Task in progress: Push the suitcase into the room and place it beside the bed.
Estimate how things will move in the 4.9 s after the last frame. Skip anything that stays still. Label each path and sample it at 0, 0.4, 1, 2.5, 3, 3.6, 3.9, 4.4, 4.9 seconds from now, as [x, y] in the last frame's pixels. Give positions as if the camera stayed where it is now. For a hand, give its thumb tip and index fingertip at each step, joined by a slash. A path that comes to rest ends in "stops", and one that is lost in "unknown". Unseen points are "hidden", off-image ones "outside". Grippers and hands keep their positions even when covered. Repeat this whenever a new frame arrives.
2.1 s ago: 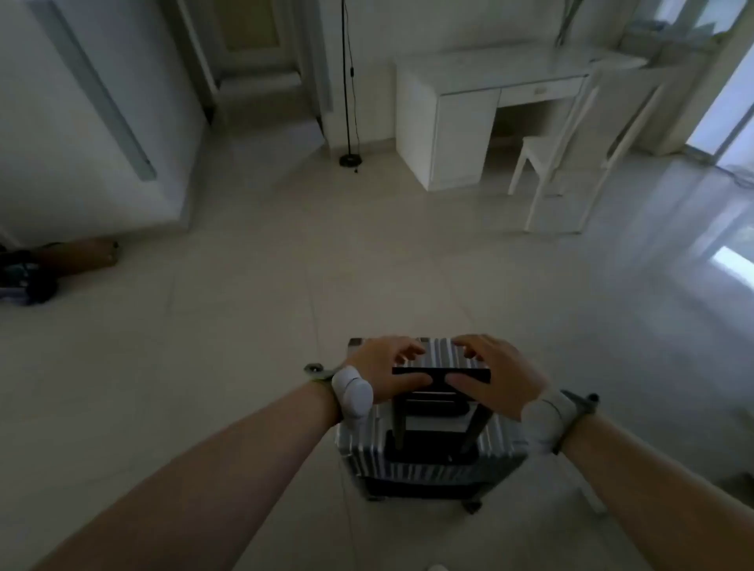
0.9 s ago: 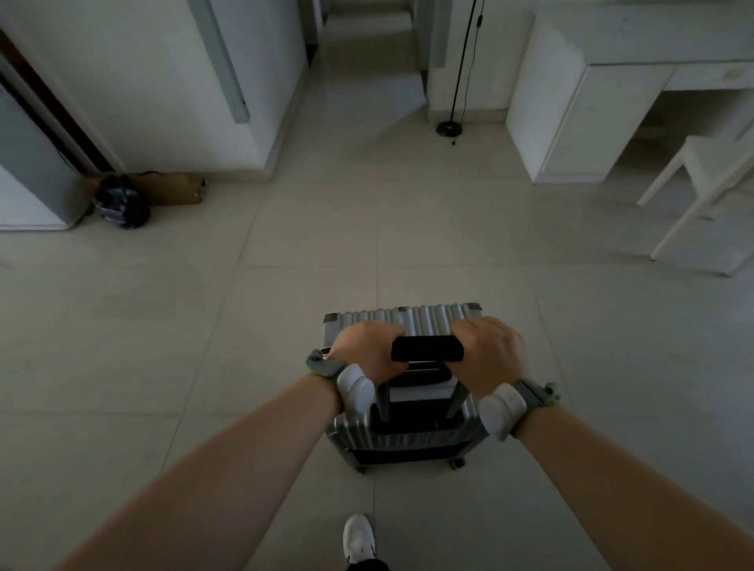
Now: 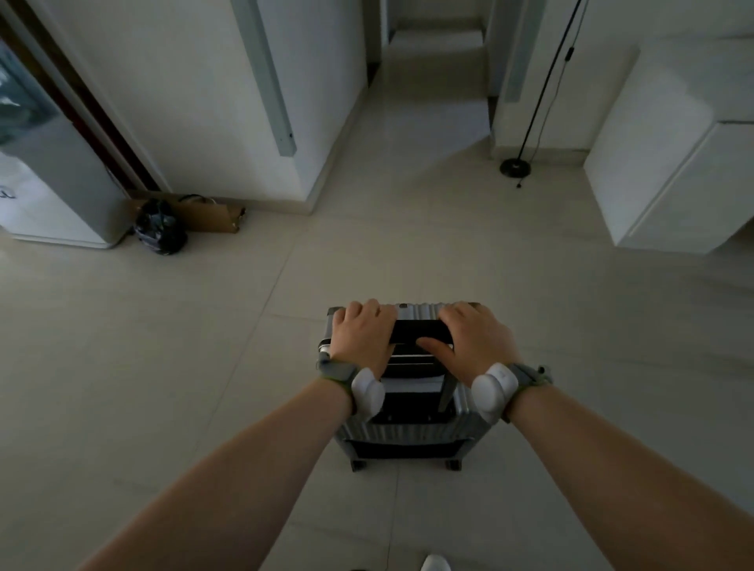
silver ribbed hard-shell suitcase: [409, 391] [400, 271] [411, 167] [418, 50] [416, 34] [417, 15] [421, 8] outside outside
left hand: [390, 331]/[388, 315] [387, 233]/[385, 223] [400, 139]/[396, 134] [411, 34]/[410, 33] [409, 21]/[408, 18] [412, 3]/[412, 1] outside outside outside
right hand: [417, 335]/[442, 321] [411, 223]/[429, 217] [414, 127]/[429, 129] [422, 27]/[430, 28] [420, 12]/[427, 13] outside outside outside outside

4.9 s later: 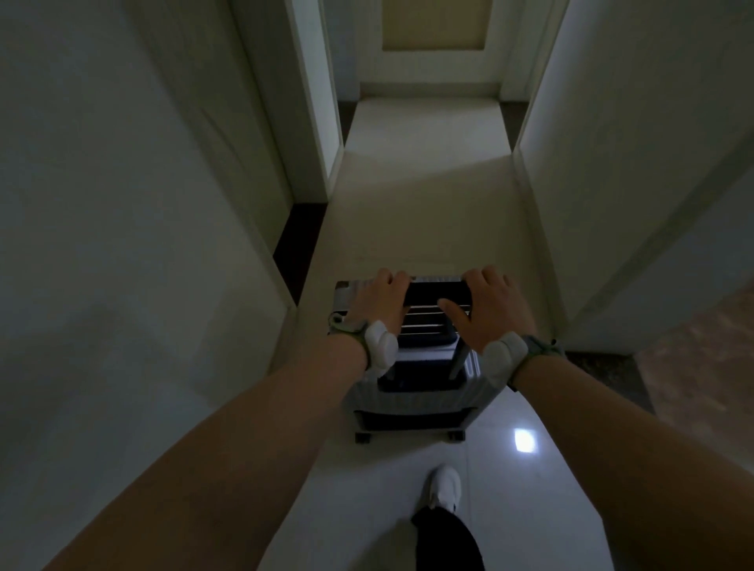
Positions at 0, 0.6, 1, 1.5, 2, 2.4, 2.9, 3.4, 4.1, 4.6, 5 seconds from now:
silver ribbed hard-shell suitcase: [418, 363] [427, 207] [420, 144] [427, 91] [435, 56] [433, 31] [443, 10] outside outside outside outside
left hand: [405, 299]/[399, 285] [408, 169]/[403, 160] [415, 112]/[411, 106] [418, 63]/[418, 62] [424, 34]/[425, 32] [433, 10]/[433, 9] outside outside outside outside outside
right hand: [442, 299]/[465, 288] [436, 156]/[450, 152] [435, 102]/[450, 100] [437, 56]/[449, 57] [443, 25]/[452, 27] [446, 5]/[455, 5] outside outside outside outside outside

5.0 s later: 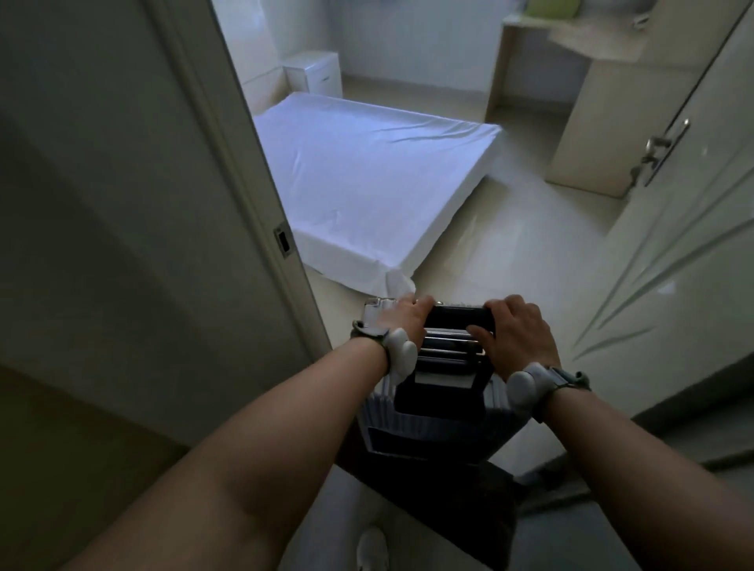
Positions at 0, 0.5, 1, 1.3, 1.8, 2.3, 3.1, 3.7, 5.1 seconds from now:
silver ribbed hard-shell suitcase: [438, 386] [479, 269] [515, 204] [522, 169] [536, 127] [555, 99] [577, 64] [582, 61] [577, 102]
left hand: [414, 326]/[426, 306] [467, 223]/[473, 213] [507, 168]/[510, 161] [523, 137]/[526, 132] [537, 102]/[540, 98] [550, 76]/[553, 73] [598, 40]/[583, 48] [600, 41]/[587, 45] [571, 109]/[565, 112]
right hand: [471, 324]/[486, 307] [511, 224]/[527, 216] [542, 168]/[555, 164] [548, 138]/[565, 134] [557, 101]/[576, 99] [573, 76]/[587, 76] [605, 36]/[606, 52] [604, 41]/[606, 47] [576, 109]/[578, 115]

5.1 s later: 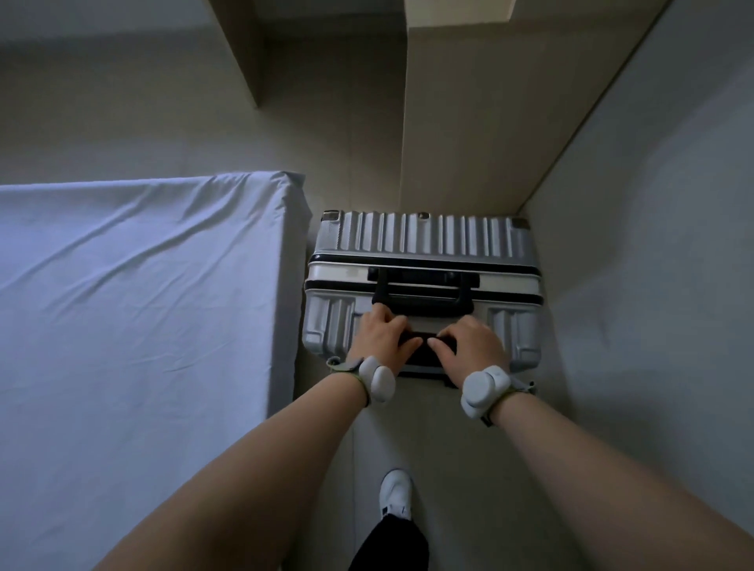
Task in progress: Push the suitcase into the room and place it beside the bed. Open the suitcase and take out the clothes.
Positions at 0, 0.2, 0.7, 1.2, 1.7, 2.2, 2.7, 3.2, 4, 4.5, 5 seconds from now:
silver ribbed hard-shell suitcase: [422, 288] [422, 287] [429, 285] [434, 289] [425, 331] [419, 379] [436, 428] [446, 433] [395, 385] [428, 359] [493, 342]
left hand: [417, 336]/[404, 330] [414, 341]/[402, 334] [429, 346]/[421, 318] [427, 364]/[427, 322] [451, 430]/[437, 385] [420, 458]/[369, 420] [447, 521]/[407, 484] [442, 530]/[382, 482] [385, 472]/[327, 430] [411, 421]/[366, 380] [531, 406]/[499, 356]
right hand: [431, 334]/[441, 337] [436, 343]/[443, 337] [469, 384]/[451, 346] [480, 388]/[462, 339] [484, 404]/[476, 382] [439, 447]/[458, 396] [447, 475]/[477, 421] [472, 469]/[473, 424] [416, 404]/[434, 381] [501, 378]/[511, 360] [592, 350]/[604, 328]

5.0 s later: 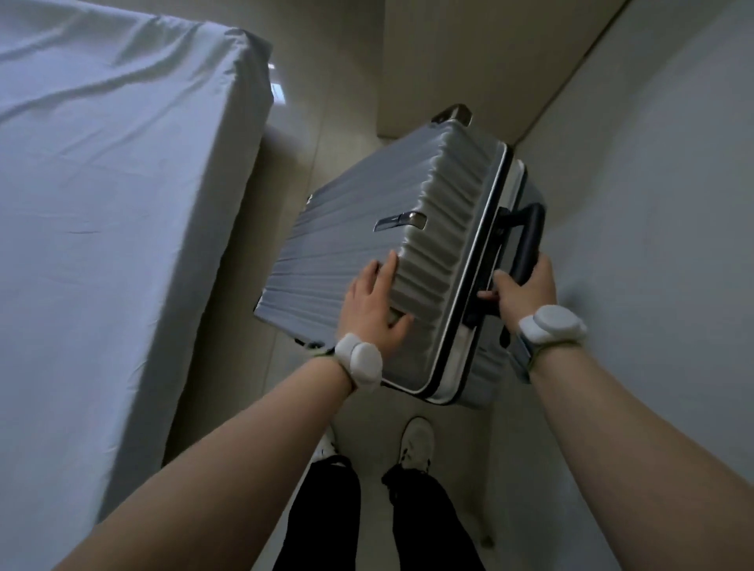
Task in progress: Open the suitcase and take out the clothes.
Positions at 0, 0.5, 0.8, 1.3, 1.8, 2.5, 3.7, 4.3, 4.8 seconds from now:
silver ribbed hard-shell suitcase: [406, 253] [385, 280] [370, 283] [384, 271] [368, 263] [363, 260] [364, 271] stops
left hand: [412, 315]/[391, 254] [412, 348]/[399, 309] [363, 373]/[361, 319] [395, 365]/[399, 322] [387, 343]/[391, 307] [371, 332]/[375, 297] [303, 338]/[292, 334] [302, 327]/[286, 323] [301, 326]/[286, 324]
right hand: [500, 271]/[524, 252] [467, 311]/[511, 305] [471, 316]/[502, 312] [497, 301]/[502, 298] [474, 289]/[467, 289] [413, 307]/[435, 285] [378, 351]/[382, 347] [400, 345]/[415, 348] [403, 341]/[424, 344]

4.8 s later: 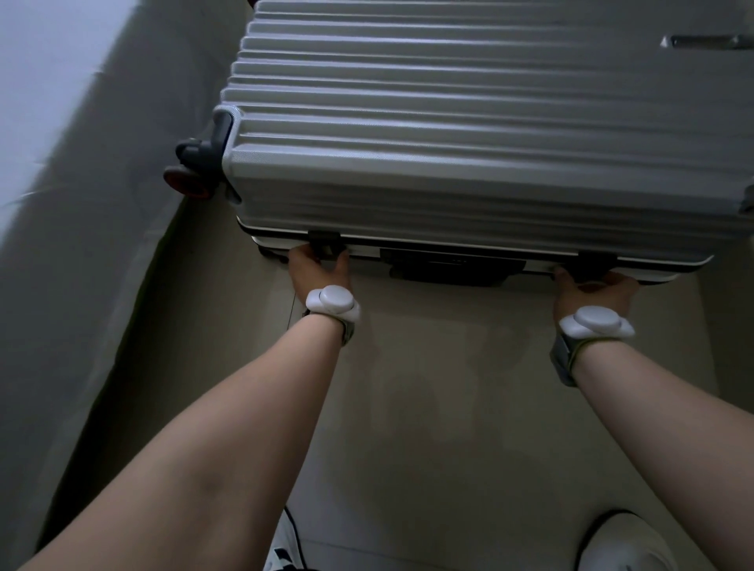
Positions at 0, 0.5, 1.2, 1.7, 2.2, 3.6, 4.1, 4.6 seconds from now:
silver ribbed hard-shell suitcase: [477, 130] [476, 130] [479, 121] [485, 116] [488, 105] outside outside outside
left hand: [345, 250]/[315, 251] [341, 250]/[321, 253] [346, 251]/[326, 258] [338, 248]/[330, 251] [310, 209]/[308, 218] outside outside outside
right hand: [560, 267]/[602, 275] [557, 265]/[589, 272] [558, 264]/[551, 286] [603, 268]/[569, 287] [658, 216]/[613, 252] outside outside outside

